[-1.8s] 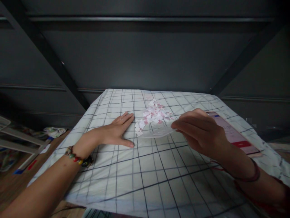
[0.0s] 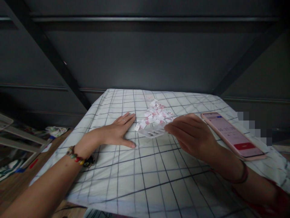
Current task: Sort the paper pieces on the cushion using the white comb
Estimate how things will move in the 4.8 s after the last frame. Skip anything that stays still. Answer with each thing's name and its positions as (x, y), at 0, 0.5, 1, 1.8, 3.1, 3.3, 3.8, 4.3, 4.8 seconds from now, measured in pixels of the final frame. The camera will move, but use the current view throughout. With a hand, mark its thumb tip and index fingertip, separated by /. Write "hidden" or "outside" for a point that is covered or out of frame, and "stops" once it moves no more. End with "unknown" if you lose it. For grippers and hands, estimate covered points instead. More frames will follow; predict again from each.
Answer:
white slotted plastic comb: (159, 129) (159, 131) (159, 130) (165, 136) (172, 129) (179, 132) (173, 135) (184, 119) (181, 123)
left hand: (136, 148)/(136, 118) (136, 148)/(136, 117) (136, 148)/(136, 117) (135, 150)/(138, 118) (136, 154)/(142, 120) stops
right hand: (175, 127)/(166, 132) (175, 130)/(165, 134) (172, 133)/(165, 137) (183, 132)/(176, 137) (192, 128)/(185, 131) (197, 129)/(188, 132) (192, 135)/(184, 138) (203, 119)/(196, 125) (205, 122)/(195, 127)

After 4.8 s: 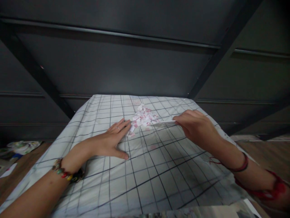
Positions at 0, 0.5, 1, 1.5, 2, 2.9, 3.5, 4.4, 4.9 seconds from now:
white slotted plastic comb: (165, 124) (163, 136) (165, 147) (178, 147) (174, 176) (160, 187) (148, 125) (152, 128) (147, 132)
small pink paper piece: (153, 147) (153, 147) (156, 150) (159, 153) (151, 177) hidden hidden hidden hidden
left hand: (128, 158)/(131, 124) (128, 158)/(132, 124) (126, 160)/(133, 124) (124, 164)/(134, 124) (117, 165)/(128, 126) (117, 164)/(120, 126) (128, 143)/(120, 119) (129, 139)/(121, 119) (127, 141)/(120, 119)
right hand: (182, 121)/(176, 126) (178, 132)/(172, 137) (177, 138)/(170, 145) (192, 149)/(187, 152) (197, 181)/(186, 180) (188, 192)/(176, 190) (160, 120)/(156, 125) (162, 121)/(159, 125) (159, 126)/(153, 132)

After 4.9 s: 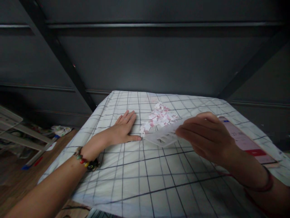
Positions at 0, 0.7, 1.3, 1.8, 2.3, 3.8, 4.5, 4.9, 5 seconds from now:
white slotted plastic comb: (167, 134) (163, 128) (167, 132) (171, 132) (174, 131) (167, 132) (176, 136) stops
small clump of white paper pieces: hidden hidden (145, 134) (147, 138) (148, 139) (151, 143) (150, 144) (151, 143) (152, 145)
right hand: (184, 129)/(175, 135) (177, 131)/(170, 132) (184, 130)/(175, 136) (193, 129)/(182, 134) (195, 128)/(186, 133) (184, 136)/(176, 139) (192, 135)/(183, 141) (192, 135)/(182, 140) unknown

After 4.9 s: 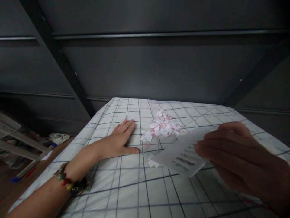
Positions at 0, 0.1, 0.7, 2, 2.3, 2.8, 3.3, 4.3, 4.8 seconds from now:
white slotted plastic comb: (186, 153) (186, 154) (190, 161) hidden hidden hidden (170, 133) (172, 167) hidden
small clump of white paper pieces: (154, 161) (155, 163) (165, 180) hidden hidden hidden hidden hidden hidden
small pink paper piece: (146, 147) (146, 147) (146, 147) (146, 147) (146, 147) (146, 147) (146, 147) (149, 174) outside
left hand: (139, 151)/(134, 124) (140, 151)/(135, 124) (140, 174)/(146, 130) (153, 217)/(181, 179) outside/(189, 193) (159, 195)/(178, 162) (141, 153)/(140, 123) (123, 179)/(136, 131) (119, 183)/(140, 136)

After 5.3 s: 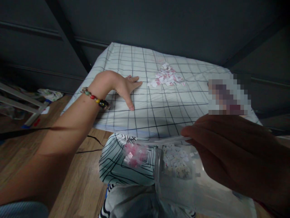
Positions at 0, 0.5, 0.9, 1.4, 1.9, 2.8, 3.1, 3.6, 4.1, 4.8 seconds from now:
white slotted plastic comb: (174, 140) (184, 108) (195, 79) (195, 70) (193, 68) (180, 71) (186, 74) (185, 77) (195, 79) (199, 84)
small pink paper piece: hidden hidden hidden hidden hidden hidden hidden hidden (173, 88) (177, 96)
small clump of white paper pieces: hidden hidden hidden hidden hidden (155, 84) (157, 88) (159, 94) (160, 98) (160, 98)
left hand: (132, 107)/(144, 83) (144, 98)/(147, 74) (146, 93)/(144, 71) (148, 92)/(147, 72) (151, 88)/(147, 73) unknown
right hand: (200, 138)/(182, 146) (210, 101)/(201, 108) (211, 73)/(206, 76) (207, 60)/(203, 62) (206, 64)/(199, 64) (199, 71)/(189, 71) (202, 71)/(194, 71) (204, 73)/(196, 73) (210, 74)/(206, 74) (213, 77)/(208, 78)

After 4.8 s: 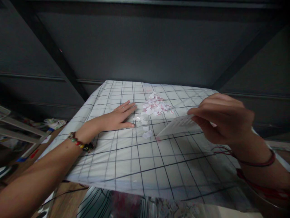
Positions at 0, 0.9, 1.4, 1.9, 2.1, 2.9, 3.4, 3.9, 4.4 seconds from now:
white slotted plastic comb: (179, 125) (182, 208) outside (182, 181) (177, 133) (164, 132) (179, 135) (186, 144) (214, 192)
small pink paper piece: (158, 139) (139, 197) (133, 216) hidden hidden hidden hidden hidden hidden
small clump of white paper pieces: (148, 134) (148, 134) (148, 134) (148, 134) (148, 134) (154, 140) (158, 146) (163, 157) hidden
left hand: (135, 125)/(136, 108) (124, 157)/(134, 116) (122, 156)/(131, 117) (130, 146)/(131, 112) (134, 138)/(129, 108) (136, 134)/(131, 109) (139, 146)/(144, 112) (145, 160)/(157, 123) (148, 163)/(159, 129)
right hand: (191, 118)/(186, 120) outside outside (222, 189)/(208, 186) (195, 130)/(191, 131) (183, 120)/(179, 127) (196, 123)/(190, 130) (210, 133)/(200, 140) (246, 175)/(234, 182)

